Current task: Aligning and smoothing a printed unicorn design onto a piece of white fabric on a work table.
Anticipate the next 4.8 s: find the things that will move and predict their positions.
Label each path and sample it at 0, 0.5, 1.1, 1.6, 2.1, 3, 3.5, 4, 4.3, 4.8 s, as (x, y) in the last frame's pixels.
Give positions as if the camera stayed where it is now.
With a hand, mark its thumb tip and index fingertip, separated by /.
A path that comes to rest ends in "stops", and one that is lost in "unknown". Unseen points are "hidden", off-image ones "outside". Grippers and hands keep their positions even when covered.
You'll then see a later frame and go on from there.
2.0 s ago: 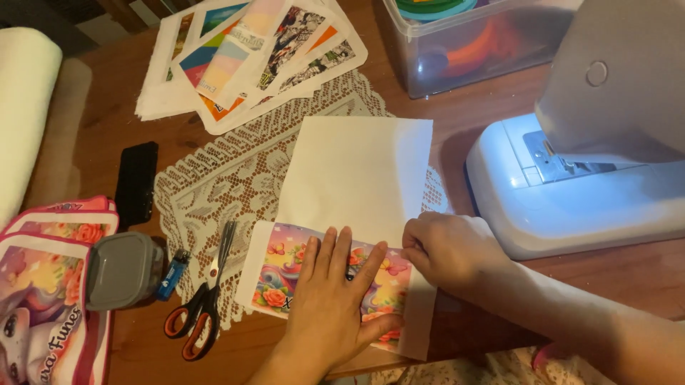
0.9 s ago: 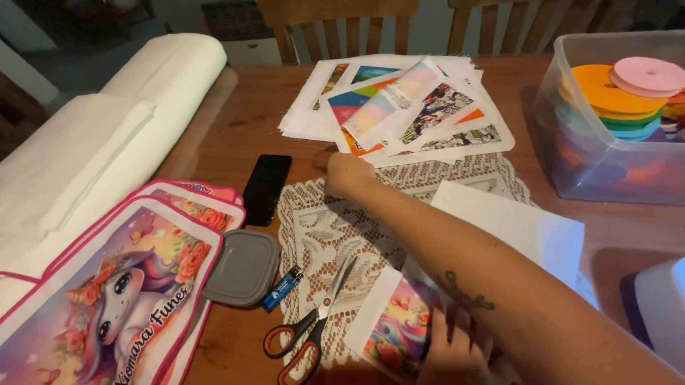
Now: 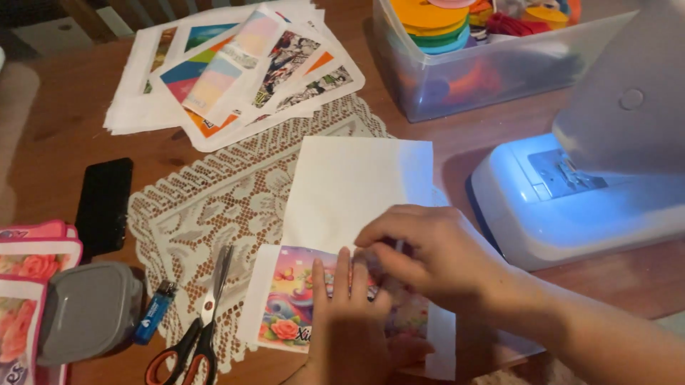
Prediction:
small unicorn print fabric panel: (348, 308) (352, 310) (365, 307) (360, 308) (358, 309) (356, 309) stops
left hand: (428, 355)/(392, 273) (426, 355)/(402, 263) (437, 345)/(406, 260) (435, 346)/(404, 260) (432, 346)/(399, 263) (421, 347)/(400, 262) (419, 344)/(396, 263) (418, 342)/(395, 265) (417, 328)/(395, 260) (418, 327)/(396, 261)
right hand: (375, 246)/(356, 244) (420, 265)/(422, 268) (431, 276)/(433, 286) (430, 282)/(426, 282) (424, 280)/(419, 294) (422, 273)/(435, 291) (427, 278)/(425, 297) (417, 277)/(425, 287) (422, 275)/(424, 281) (420, 292)/(419, 293)

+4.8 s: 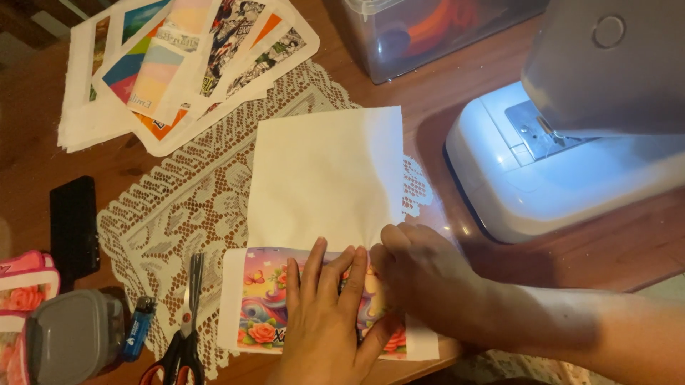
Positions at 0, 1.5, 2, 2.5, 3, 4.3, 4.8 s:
plain white fabric piece: (326, 199) (324, 199) (324, 198) (323, 198) (323, 198) (314, 205) (314, 205)
left hand: (395, 318)/(364, 252) (380, 312)/(360, 251) (375, 310)/(362, 252) (383, 314)/(360, 251) (385, 317)/(353, 254) (370, 315)/(357, 259) (376, 309)/(356, 258)
right hand: (402, 274)/(399, 277) (388, 261)/(395, 269) (381, 261)/(386, 272) (385, 269)/(387, 269) (374, 260)/(383, 269) (385, 249)/(397, 243) (401, 236)/(394, 232)

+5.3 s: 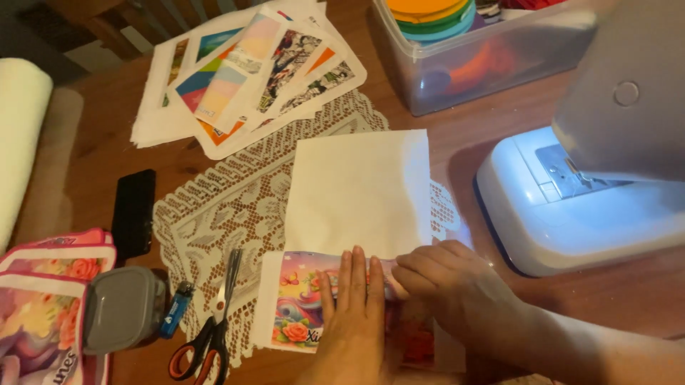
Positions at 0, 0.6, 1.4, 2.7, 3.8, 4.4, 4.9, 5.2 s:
small unicorn print fabric panel: (359, 307) (366, 297) (373, 302) (377, 305) (354, 329) (347, 335) (356, 336) (355, 332)
plain white fabric piece: (359, 212) (359, 212) (359, 212) (359, 212) (397, 241) (393, 241) stops
left hand: (404, 334)/(377, 260) (181, 215)/(172, 211) (253, 195)/(263, 201) (436, 353)/(440, 332) (368, 375)/(376, 373) (340, 300)/(312, 249) stops
right hand: (418, 281)/(402, 281) (416, 277)/(405, 266) (387, 260)/(374, 241) (316, 252)/(302, 253) outside outside/(397, 320) (435, 374)/(431, 335) (447, 371)/(443, 339)

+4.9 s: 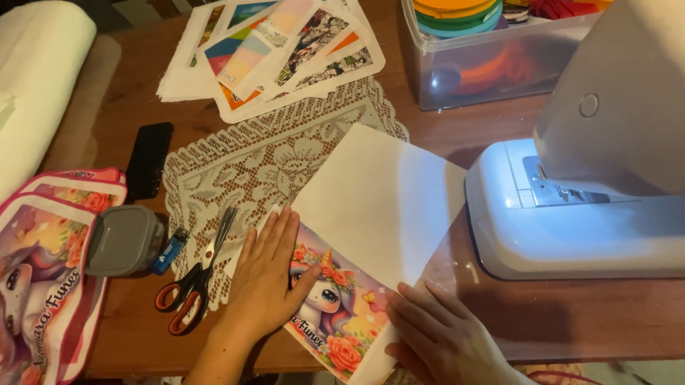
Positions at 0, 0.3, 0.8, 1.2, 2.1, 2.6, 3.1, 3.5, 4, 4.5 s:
small unicorn print fabric panel: (321, 299) (321, 295) (325, 295) (321, 300) (310, 296) (307, 274) (325, 269) (316, 273) (321, 294) (318, 293)
left hand: (318, 266)/(295, 213) (317, 265)/(296, 212) (317, 265)/(296, 211) (316, 267)/(292, 213) (296, 277)/(282, 232) (266, 298)/(274, 264) (244, 252)/(255, 235) (205, 245)/(213, 230) (329, 292)/(336, 266) (367, 315)/(370, 290)
right hand: (386, 347)/(390, 312) (396, 346)/(400, 317) (405, 344)/(404, 314) (414, 334)/(408, 317) (369, 325)/(380, 322) (375, 307)/(366, 303) (407, 275)/(389, 272) (396, 301)/(373, 302) (391, 287)/(392, 289) (387, 279)/(395, 286)

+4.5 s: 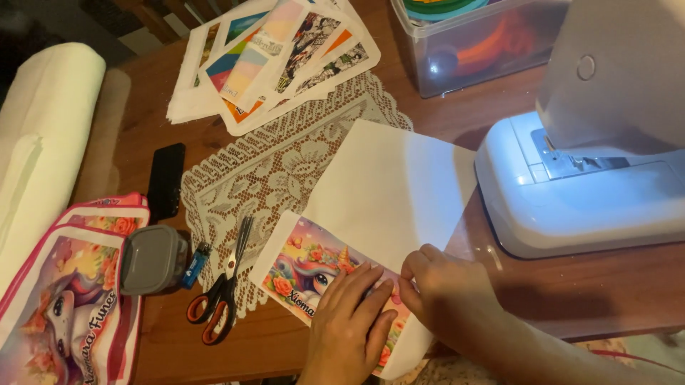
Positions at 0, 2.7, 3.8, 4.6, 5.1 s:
left hand: (390, 309)/(390, 284) (326, 379)/(331, 358) (318, 230)/(330, 206) stops
right hand: (408, 272)/(416, 278) (407, 286)/(419, 285) (415, 278)/(425, 282) (422, 278)/(431, 278) (417, 277)/(438, 278)

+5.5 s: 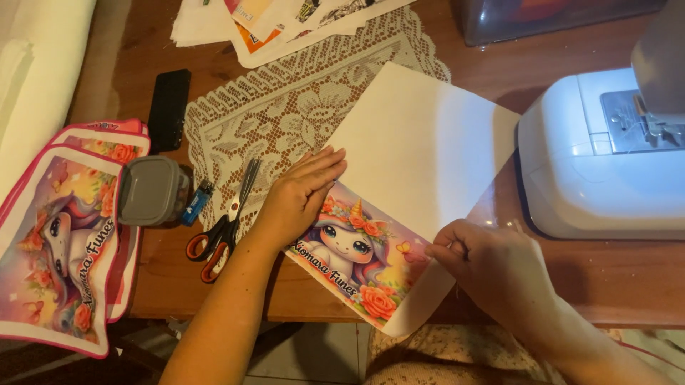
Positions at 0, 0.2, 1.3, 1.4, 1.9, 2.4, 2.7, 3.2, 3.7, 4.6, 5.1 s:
small unicorn print fabric panel: (359, 248) (359, 249) (360, 250) (359, 250) (359, 250) (361, 249) (359, 248) (360, 247) (351, 242) stops
left hand: (330, 184)/(346, 165) (330, 184)/(346, 164) (335, 216)/(345, 181) (352, 227)/(360, 185) (390, 262)/(379, 196) (440, 315)/(432, 231) (440, 321)/(433, 240) (438, 323)/(435, 246) (435, 315)/(429, 240) (433, 275)/(422, 226) (434, 272)/(416, 221)
right hand: (430, 250)/(450, 252) (430, 252)/(449, 253) (425, 257)/(450, 252) (426, 255)/(450, 253) (426, 256)/(450, 252) (432, 247)/(453, 252) (433, 254)/(449, 249) (456, 264)/(468, 254) outside (441, 234)/(445, 232) (449, 230)/(449, 235)

